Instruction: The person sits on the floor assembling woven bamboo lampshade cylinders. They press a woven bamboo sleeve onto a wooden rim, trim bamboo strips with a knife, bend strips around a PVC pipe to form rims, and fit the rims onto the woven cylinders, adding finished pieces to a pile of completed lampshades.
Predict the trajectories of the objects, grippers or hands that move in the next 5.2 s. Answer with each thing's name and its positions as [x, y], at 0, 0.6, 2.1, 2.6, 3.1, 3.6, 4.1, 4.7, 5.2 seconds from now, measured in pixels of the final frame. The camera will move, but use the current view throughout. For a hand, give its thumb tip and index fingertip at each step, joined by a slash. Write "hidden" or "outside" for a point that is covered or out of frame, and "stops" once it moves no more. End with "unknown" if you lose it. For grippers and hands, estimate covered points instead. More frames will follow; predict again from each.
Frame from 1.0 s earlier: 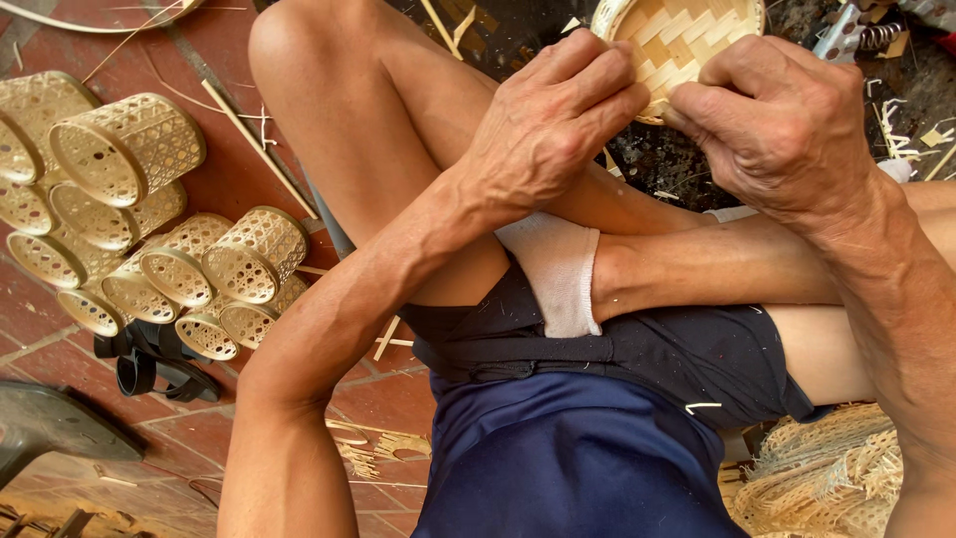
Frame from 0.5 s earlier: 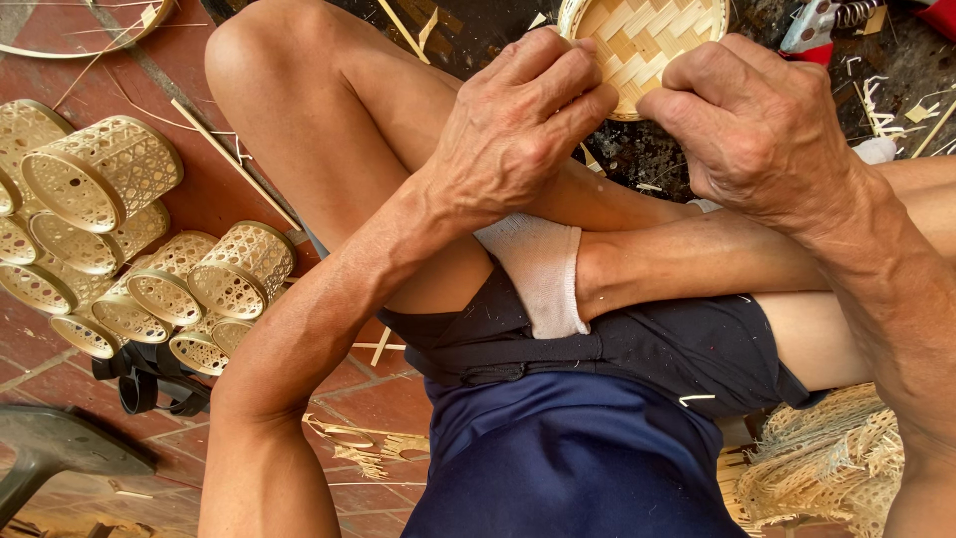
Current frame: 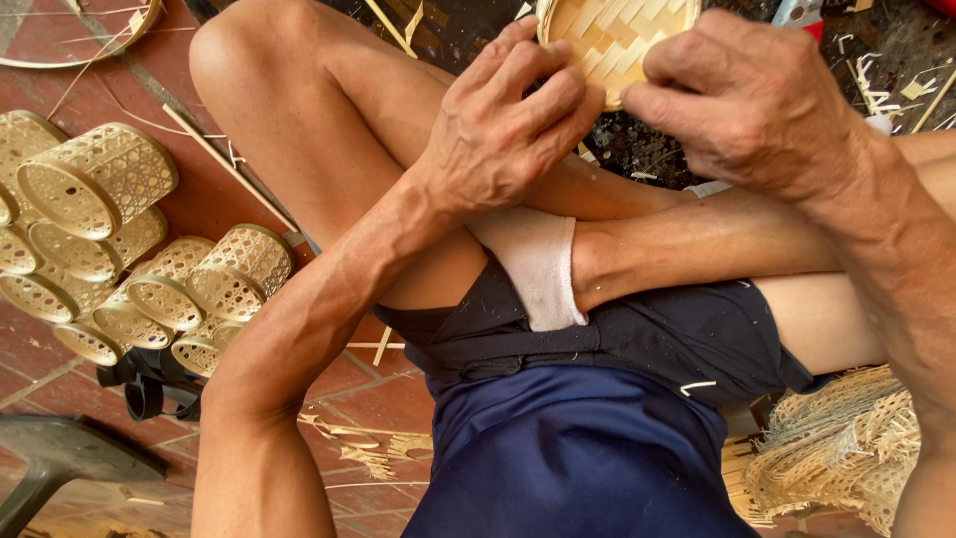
small round woven bamboo basket: [617, 30] [602, 20] [580, 50] [573, 45] [579, 25] [587, 35] [608, 46] [587, 43] [578, 49]
left hand: [561, 127]/[586, 87] [567, 110]/[590, 75] [571, 92]/[562, 96] [568, 68]/[556, 83] [578, 77]/[572, 76] [582, 70]/[585, 65] [597, 69]/[591, 63] [568, 74]/[567, 37] [552, 66]/[548, 53]
right hand: [670, 95]/[639, 93] [676, 38]/[679, 34] unknown

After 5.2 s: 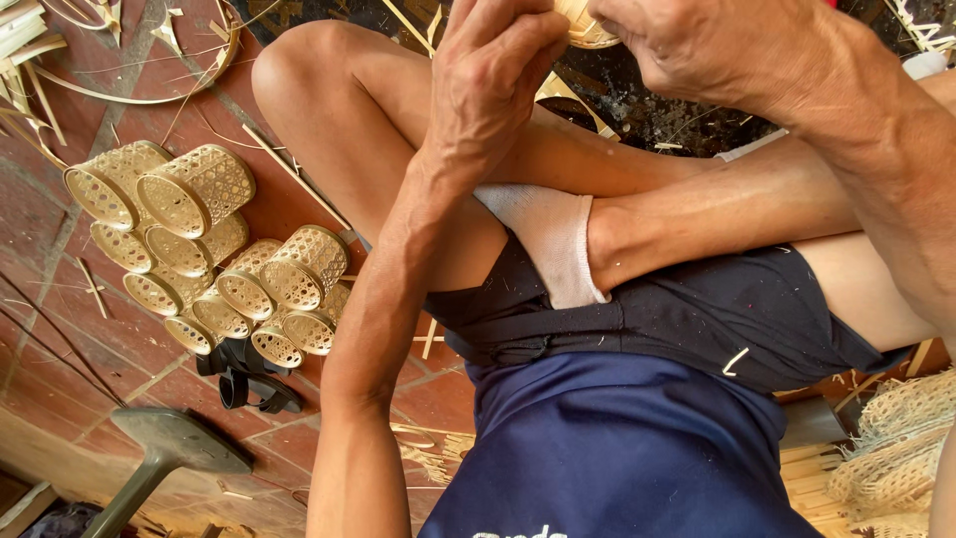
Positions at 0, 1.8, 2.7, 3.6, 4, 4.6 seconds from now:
small round woven bamboo basket: [587, 15] [600, 13] outside outside outside outside
knife with broad grey blade: [359, 251] [359, 251] [359, 251] [359, 251] [355, 190] [818, 131]
left hand: [566, 39]/[558, 24] [604, 40]/[604, 24] [565, 9]/outside [515, 2]/outside [370, 168]/[342, 163] [634, 163]/outside

